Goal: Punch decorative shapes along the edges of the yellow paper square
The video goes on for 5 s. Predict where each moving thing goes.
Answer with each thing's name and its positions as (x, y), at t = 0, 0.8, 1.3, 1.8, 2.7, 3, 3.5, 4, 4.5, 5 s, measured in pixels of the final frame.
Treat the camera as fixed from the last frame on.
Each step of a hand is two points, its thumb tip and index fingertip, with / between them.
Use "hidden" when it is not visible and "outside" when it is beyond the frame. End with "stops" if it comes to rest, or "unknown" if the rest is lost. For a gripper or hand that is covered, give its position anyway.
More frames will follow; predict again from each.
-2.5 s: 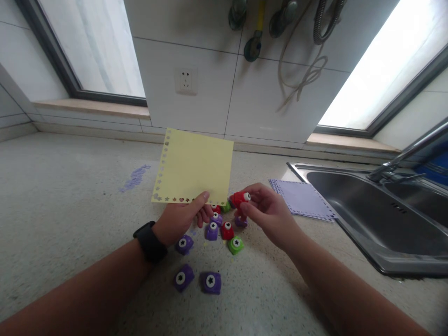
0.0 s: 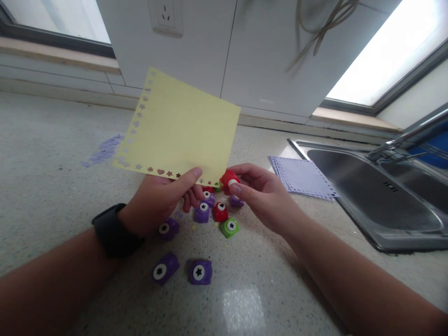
red craft punch: (230, 181) (227, 186) (228, 186) (227, 190) (225, 192) stops
left hand: (203, 170)/(201, 196) (204, 173)/(203, 202) (213, 183)/(205, 212) (213, 181)/(204, 210) (214, 182)/(208, 209) stops
right hand: (229, 186)/(228, 175) (227, 192)/(225, 177) (227, 188)/(223, 183) (227, 191)/(224, 189) (224, 193)/(219, 192) (223, 193)/(218, 193) (222, 192)/(218, 194) stops

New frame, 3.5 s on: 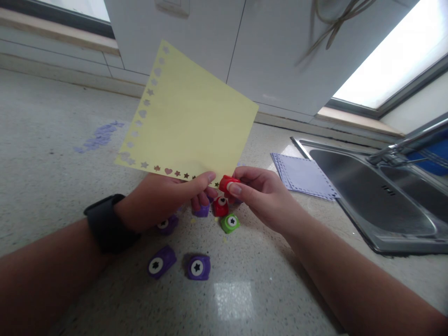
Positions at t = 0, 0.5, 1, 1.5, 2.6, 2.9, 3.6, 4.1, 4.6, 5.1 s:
yellow paper square: (188, 120) (188, 121) (188, 119) (189, 114) (185, 115) (187, 121) (194, 124) (192, 122) (189, 122) (209, 131)
red craft punch: (229, 185) (228, 185) (228, 185) (228, 186) (233, 180) (244, 168) stops
left hand: (217, 176)/(209, 205) (217, 176)/(210, 204) (217, 176)/(210, 203) (217, 177)/(210, 202) (215, 172)/(207, 200) (213, 170)/(207, 196) (210, 170)/(205, 194) (209, 167)/(204, 195) (209, 166)/(204, 193) (192, 156)/(198, 141)
right hand: (226, 186)/(221, 188) (227, 186)/(222, 189) (225, 187)/(222, 190) (224, 187)/(222, 192) (231, 179)/(230, 179) (245, 165)/(239, 167) (246, 161)/(238, 168) (246, 162)/(238, 168) (241, 167)/(235, 171) (242, 167)/(236, 170)

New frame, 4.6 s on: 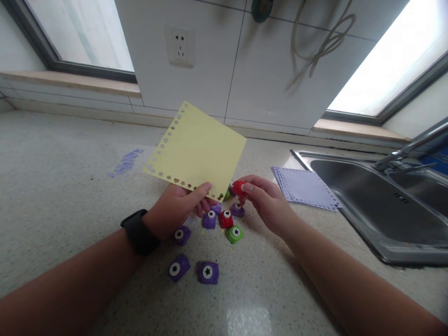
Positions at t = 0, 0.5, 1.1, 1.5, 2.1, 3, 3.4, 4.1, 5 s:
yellow paper square: (197, 152) (213, 156) (207, 156) (206, 151) (203, 152) (208, 155) (210, 157) (214, 161) (223, 159)
red craft punch: (239, 189) (242, 186) (244, 183) (244, 181) (235, 184) (233, 203) (226, 206) stops
left hand: (214, 185)/(211, 208) (200, 178)/(205, 164) (198, 175)/(211, 165) (195, 173)/(208, 161) (196, 172)/(207, 160) (194, 173)/(206, 162) (194, 174)/(208, 164) (198, 177)/(211, 168) (200, 175)/(209, 177)
right hand: (240, 185)/(236, 188) (240, 184)/(236, 187) (242, 180)/(238, 184) (243, 177)/(238, 182) (237, 188)/(236, 181) (232, 198)/(234, 206) (232, 199)/(228, 202) (251, 173)/(242, 184) (256, 171)/(251, 175)

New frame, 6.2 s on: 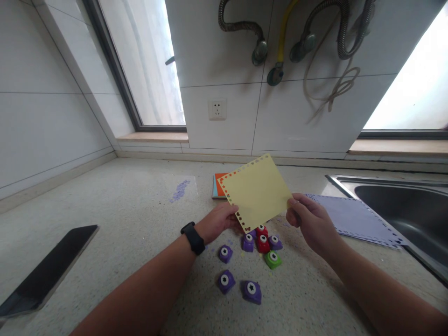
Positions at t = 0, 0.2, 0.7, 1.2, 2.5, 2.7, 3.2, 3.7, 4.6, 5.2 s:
yellow paper square: (255, 191) (256, 192) (248, 187) (233, 180) (234, 179) (235, 180) (236, 179) (238, 179) (243, 184) (246, 183)
green craft punch: (260, 220) (260, 220) (260, 220) (260, 220) (270, 203) (270, 205) (270, 208) (266, 212) (261, 221) (258, 223)
left hand: (241, 207)/(247, 210) (243, 209)/(248, 213) (250, 216)/(244, 228) (240, 202)/(240, 220) (247, 204)/(245, 222) (249, 207)/(246, 225) (249, 208)/(245, 225) (250, 211)/(247, 227) (255, 216)/(249, 232) (252, 211)/(248, 231)
right hand: (288, 199)/(286, 204) (288, 199)/(286, 204) (291, 199)/(293, 195) (276, 268)/(270, 261) (276, 201)/(275, 198) (277, 203)/(276, 201) (273, 207)/(270, 204) (267, 214)/(262, 209) (260, 221)/(255, 222) (259, 221)/(256, 227)

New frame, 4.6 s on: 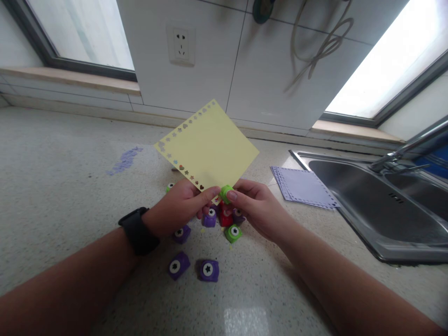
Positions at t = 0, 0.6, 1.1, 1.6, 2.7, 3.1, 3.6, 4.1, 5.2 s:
yellow paper square: (208, 148) (212, 146) (211, 147) (212, 146) (210, 147) (207, 144) (204, 143) (212, 147) (199, 134)
green craft punch: (226, 193) (223, 195) (223, 196) (223, 196) (223, 195) (226, 191) (239, 182) (232, 198) (232, 201)
left hand: (220, 188)/(212, 207) (217, 182)/(210, 205) (217, 181)/(211, 203) (218, 183)/(213, 202) (219, 183)/(217, 202) (215, 177)/(211, 194) (210, 171)/(213, 177) (204, 170)/(210, 167) (188, 158)/(200, 158)
right hand: (225, 194)/(220, 195) (224, 193)/(220, 200) (223, 195)/(219, 200) (222, 194)/(220, 200) (221, 191)/(219, 201) (227, 186)/(225, 195) (238, 176)/(235, 183) (231, 193)/(231, 191) (237, 186)/(231, 187)

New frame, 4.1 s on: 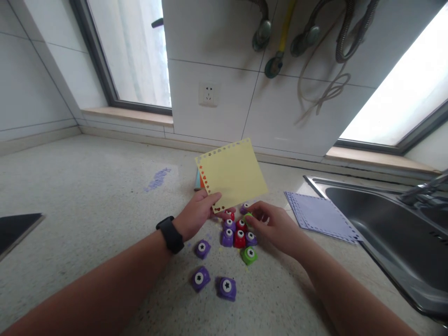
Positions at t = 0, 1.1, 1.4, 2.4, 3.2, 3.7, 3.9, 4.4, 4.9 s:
yellow paper square: (232, 175) (222, 165) (187, 145) (179, 150) (200, 156) (209, 166) (204, 171) (196, 177) (197, 178)
purple craft punch: (202, 249) (202, 249) (202, 249) (202, 249) (253, 191) (284, 184) (284, 197) (277, 206) (273, 207)
purple craft punch: hidden (204, 213) (204, 213) (203, 224) (207, 223) stops
left hand: (225, 194)/(229, 191) (213, 184)/(221, 183) (188, 167)/(198, 163) (180, 168)/(189, 165) (203, 178)/(202, 180) (216, 191)/(215, 186) (217, 193)/(216, 189) stops
right hand: (247, 216)/(246, 214) (253, 209)/(247, 210) (242, 216)/(236, 206) (207, 236)/(201, 228) (250, 193)/(256, 189) (280, 193)/(295, 179) (272, 206)/(293, 193) (262, 218)/(286, 202) (259, 220)/(280, 204)

